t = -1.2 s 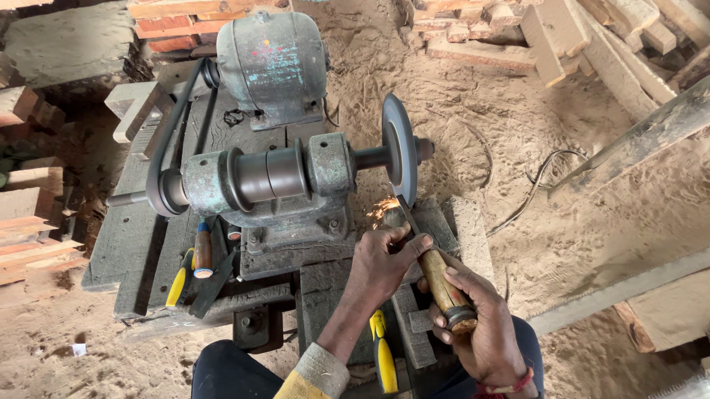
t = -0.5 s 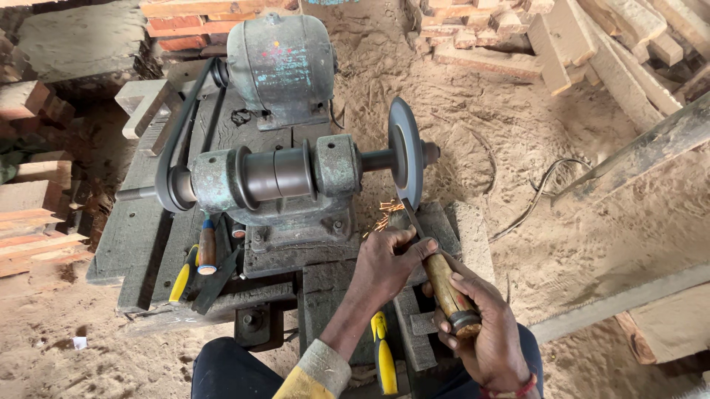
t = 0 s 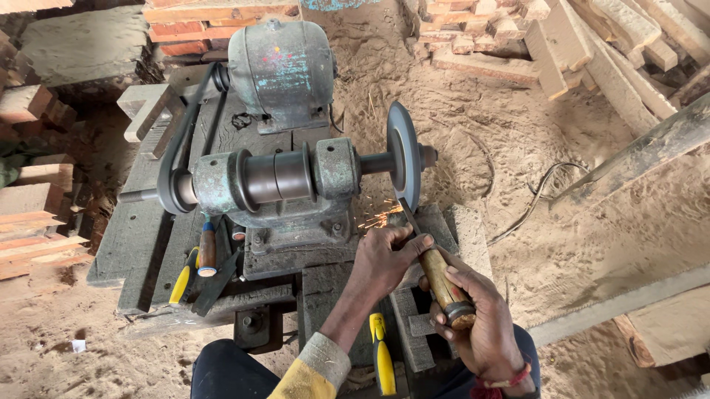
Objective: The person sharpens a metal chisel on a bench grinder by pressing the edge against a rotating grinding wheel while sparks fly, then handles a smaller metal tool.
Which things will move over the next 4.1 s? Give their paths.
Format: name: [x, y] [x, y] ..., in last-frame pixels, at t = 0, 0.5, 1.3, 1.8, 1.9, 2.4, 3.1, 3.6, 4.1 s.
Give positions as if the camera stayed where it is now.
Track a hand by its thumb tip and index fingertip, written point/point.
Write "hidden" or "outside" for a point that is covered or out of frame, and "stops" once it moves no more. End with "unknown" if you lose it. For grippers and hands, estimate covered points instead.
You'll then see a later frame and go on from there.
wooden-handled chisel: [437, 274] [441, 276] [437, 273] [441, 275] [441, 276] [440, 275] [406, 310] [406, 313] [432, 284]
left hand: [430, 240]/[413, 235] [433, 244]/[413, 235] [430, 242]/[412, 238] [434, 246]/[418, 246] [435, 247]/[419, 248] [424, 255]/[418, 249] [380, 286]/[402, 280] [375, 294]/[394, 286] [426, 271]/[409, 256]
right hand: [456, 268]/[433, 251] [459, 272]/[436, 255] [455, 267]/[432, 251] [461, 276]/[439, 260] [462, 278]/[439, 261] [463, 285]/[434, 268] [421, 363]/[432, 305] [427, 365]/[429, 309] [448, 289]/[439, 279]

